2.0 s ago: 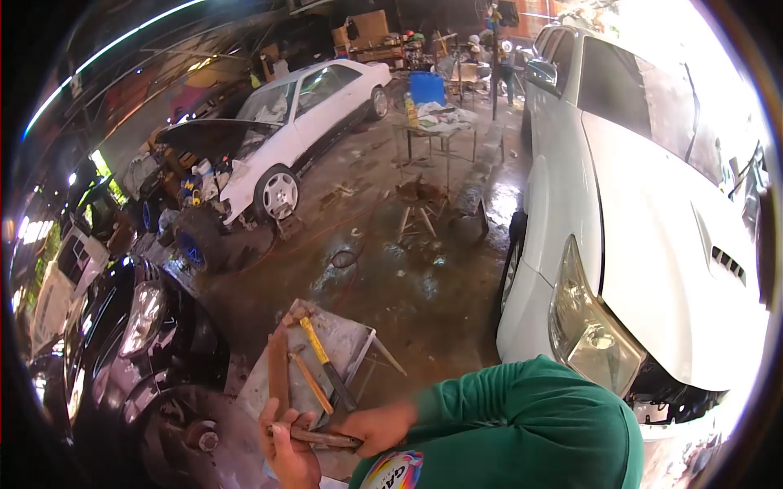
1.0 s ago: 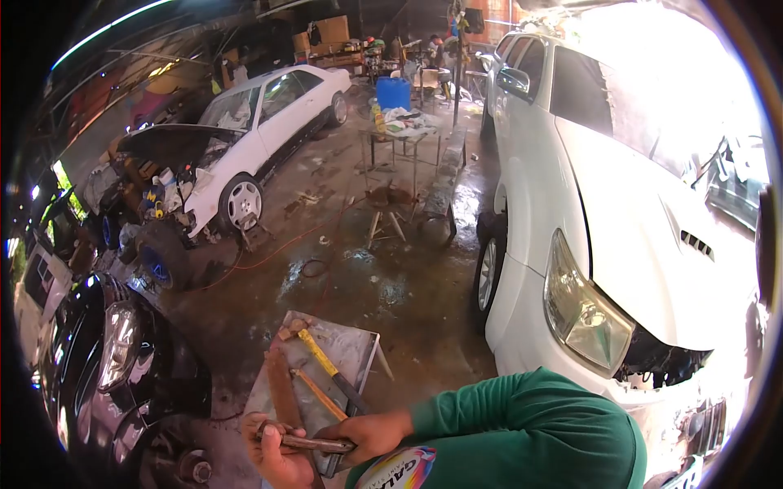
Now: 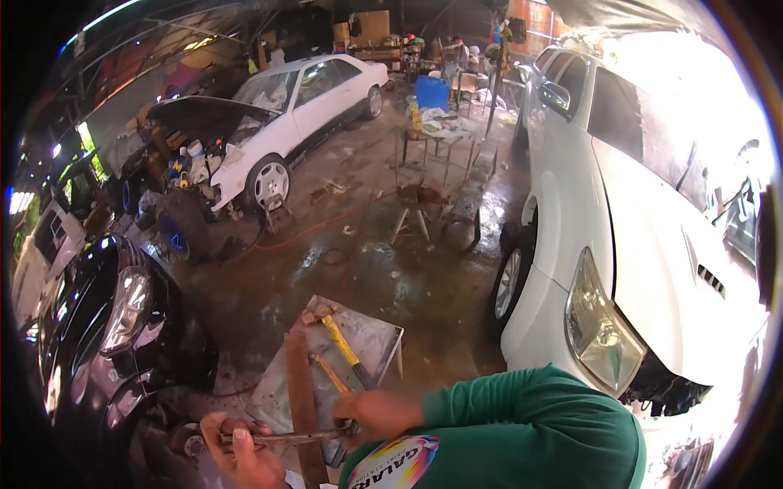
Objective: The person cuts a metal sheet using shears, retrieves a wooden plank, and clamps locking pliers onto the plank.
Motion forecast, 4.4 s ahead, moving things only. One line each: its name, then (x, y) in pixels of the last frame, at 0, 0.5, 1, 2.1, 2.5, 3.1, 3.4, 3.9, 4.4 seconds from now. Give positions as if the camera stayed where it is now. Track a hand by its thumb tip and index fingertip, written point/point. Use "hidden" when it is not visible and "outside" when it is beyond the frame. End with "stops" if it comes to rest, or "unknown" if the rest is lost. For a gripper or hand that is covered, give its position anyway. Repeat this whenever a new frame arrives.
long brown wooden plank: (302, 401) (302, 401) (302, 401) (283, 412) (285, 412) (300, 404) (301, 409) (290, 412) (226, 381)
rusty locking pliers: (289, 439) (313, 441) (319, 414) (322, 440) (324, 455) (337, 459) (344, 463) (332, 454) (318, 462)
left hand: (249, 428)/(237, 419) (277, 426)/(261, 397) (276, 455)/(239, 438) (269, 460)/(274, 460) (273, 460)/(274, 455) (301, 464)/(293, 453) (300, 458)/(316, 465) (296, 456)/(312, 461) (272, 466)/(275, 452)
right hand: (355, 446)/(340, 421) (353, 458)/(304, 440) (354, 435)/(326, 417) (349, 458)/(342, 453) (352, 465)/(344, 459) (369, 470)/(360, 465) (373, 469)/(362, 461) (355, 448)/(335, 434) (360, 475)/(335, 467)

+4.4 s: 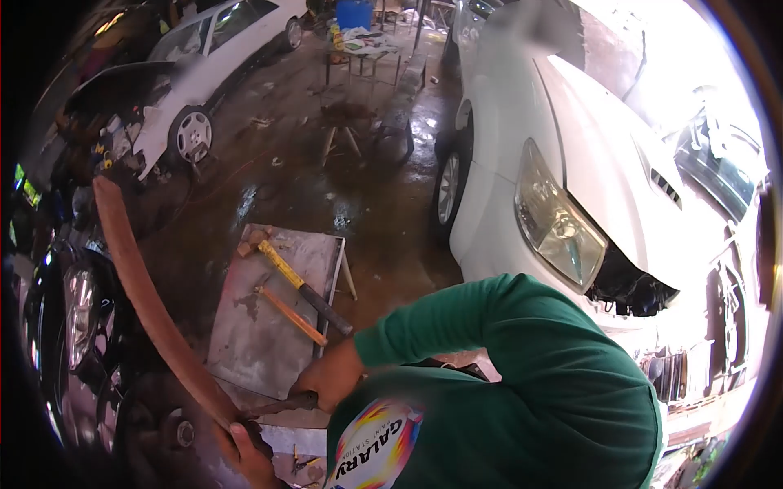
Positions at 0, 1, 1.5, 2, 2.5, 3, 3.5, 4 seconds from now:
long brown wooden plank: (165, 336) (155, 346) (138, 402) (124, 413) (128, 398) (132, 383) (135, 380) (95, 420)
rusty locking pliers: (284, 406) (263, 397) (274, 403) (256, 422) (252, 422) (240, 397) (228, 388) (213, 404)
left hand: (234, 425)/(236, 407) (227, 424)/(209, 401) (210, 448)/(207, 414) (209, 458)/(188, 420) (213, 452)/(180, 418) (203, 437)/(186, 406) (193, 423)/(189, 393) (172, 456)/(164, 408)
right hand: (333, 411)/(305, 408) (289, 377)/(255, 368) (319, 415)/(299, 408) (304, 437)/(295, 439) (299, 440)/(272, 432) (270, 382)/(230, 374) (253, 359)/(207, 359) (238, 384)/(191, 359)

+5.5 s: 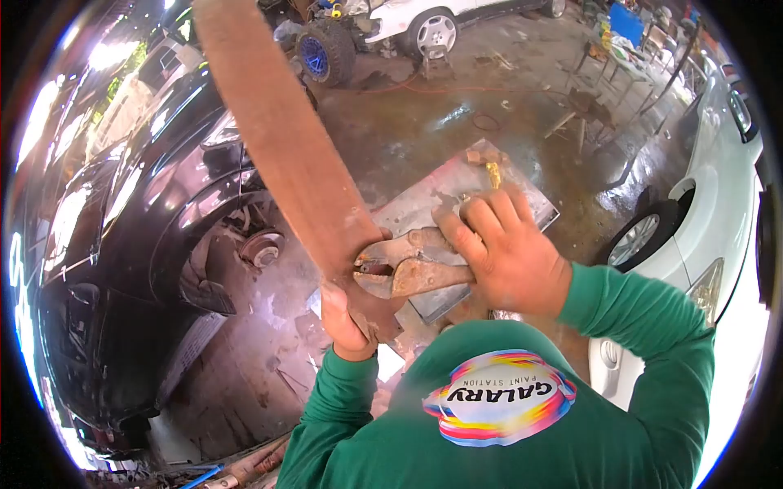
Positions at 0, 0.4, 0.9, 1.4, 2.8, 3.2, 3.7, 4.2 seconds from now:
long brown wooden plank: (297, 165) (249, 174) (253, 160) (343, 155) (497, 182) (443, 154) (422, 147) (369, 159)
rusty locking pliers: (420, 262) (411, 262) (411, 245) (433, 231) (455, 191) (426, 231) (242, 306) (425, 290)
left hand: (327, 286)/(367, 225) (312, 292)/(323, 213) (307, 277)/(322, 209) (327, 270)/(377, 212) (414, 245)/(472, 242) (401, 247)/(455, 227) (396, 270)/(441, 253) (344, 235)/(409, 222)
right hand: (469, 259)/(447, 215) (466, 274)/(459, 239) (460, 247)/(460, 223) (479, 205)/(473, 190) (423, 100)/(394, 98) (340, 158)/(324, 73) (322, 344)/(248, 340) (464, 415)/(448, 405)

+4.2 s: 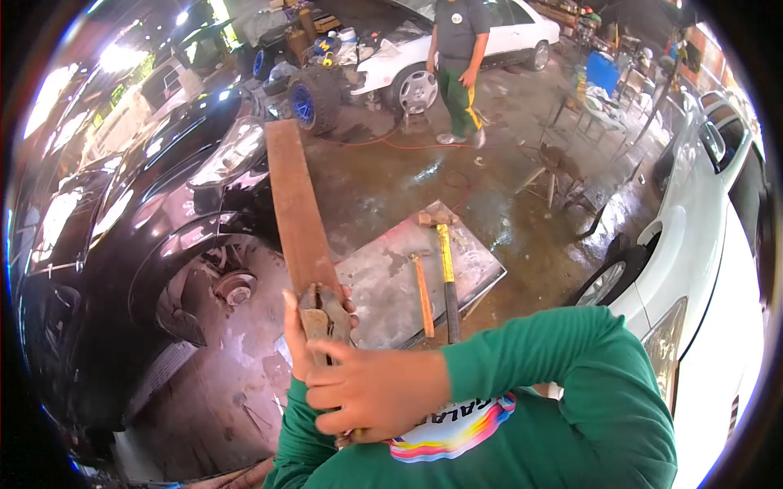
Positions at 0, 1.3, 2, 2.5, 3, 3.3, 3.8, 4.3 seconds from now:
long brown wooden plank: (302, 232) (397, 272) (306, 236) (398, 243) (379, 260) (324, 256) (328, 243) (414, 253)
rusty locking pliers: (328, 336) hidden (389, 285) (373, 252) (366, 326) (368, 349) (412, 276) (379, 272)
left hand: (279, 290)/(333, 283) (368, 326)/(403, 329) (281, 300)/(321, 276) (345, 313)/(394, 298) (360, 314)/(398, 304) (303, 297)/(346, 285) (306, 311)/(346, 282) (367, 327)/(418, 309)
right hand: (356, 437)/(339, 424) (296, 379)/(276, 362) (444, 288)/(440, 257) (320, 163)/(335, 152) (299, 429)/(285, 419) (426, 439)/(415, 439) (477, 232)/(472, 202) (291, 187)/(307, 173)

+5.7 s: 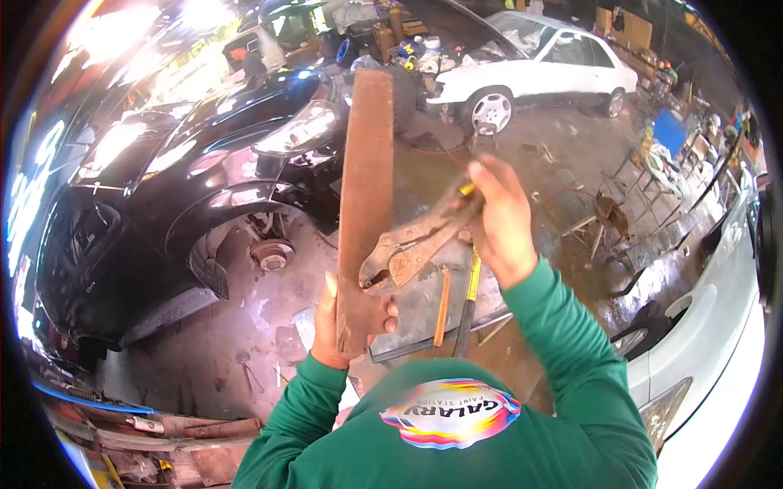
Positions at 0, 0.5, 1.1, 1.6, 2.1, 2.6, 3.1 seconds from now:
long brown wooden plank: (366, 208) (415, 212) (300, 180) (354, 145) (358, 152) (328, 148) (371, 132)
rusty locking pliers: (416, 242) (384, 296) (366, 290) (421, 253) (380, 220) (384, 245) (435, 232)
left hand: (320, 274)/(374, 260) (363, 291)/(413, 290) (299, 234)/(330, 213) (345, 280)/(345, 227) (339, 273)/(345, 235) (356, 222)/(333, 201) (367, 248)/(371, 206)
right hand: (478, 167)/(476, 157) (244, 253)/(248, 209) (404, 378)/(385, 328) (449, 237)/(444, 219) (394, 158)/(401, 153) (419, 274)/(418, 240) (444, 242)/(441, 207)

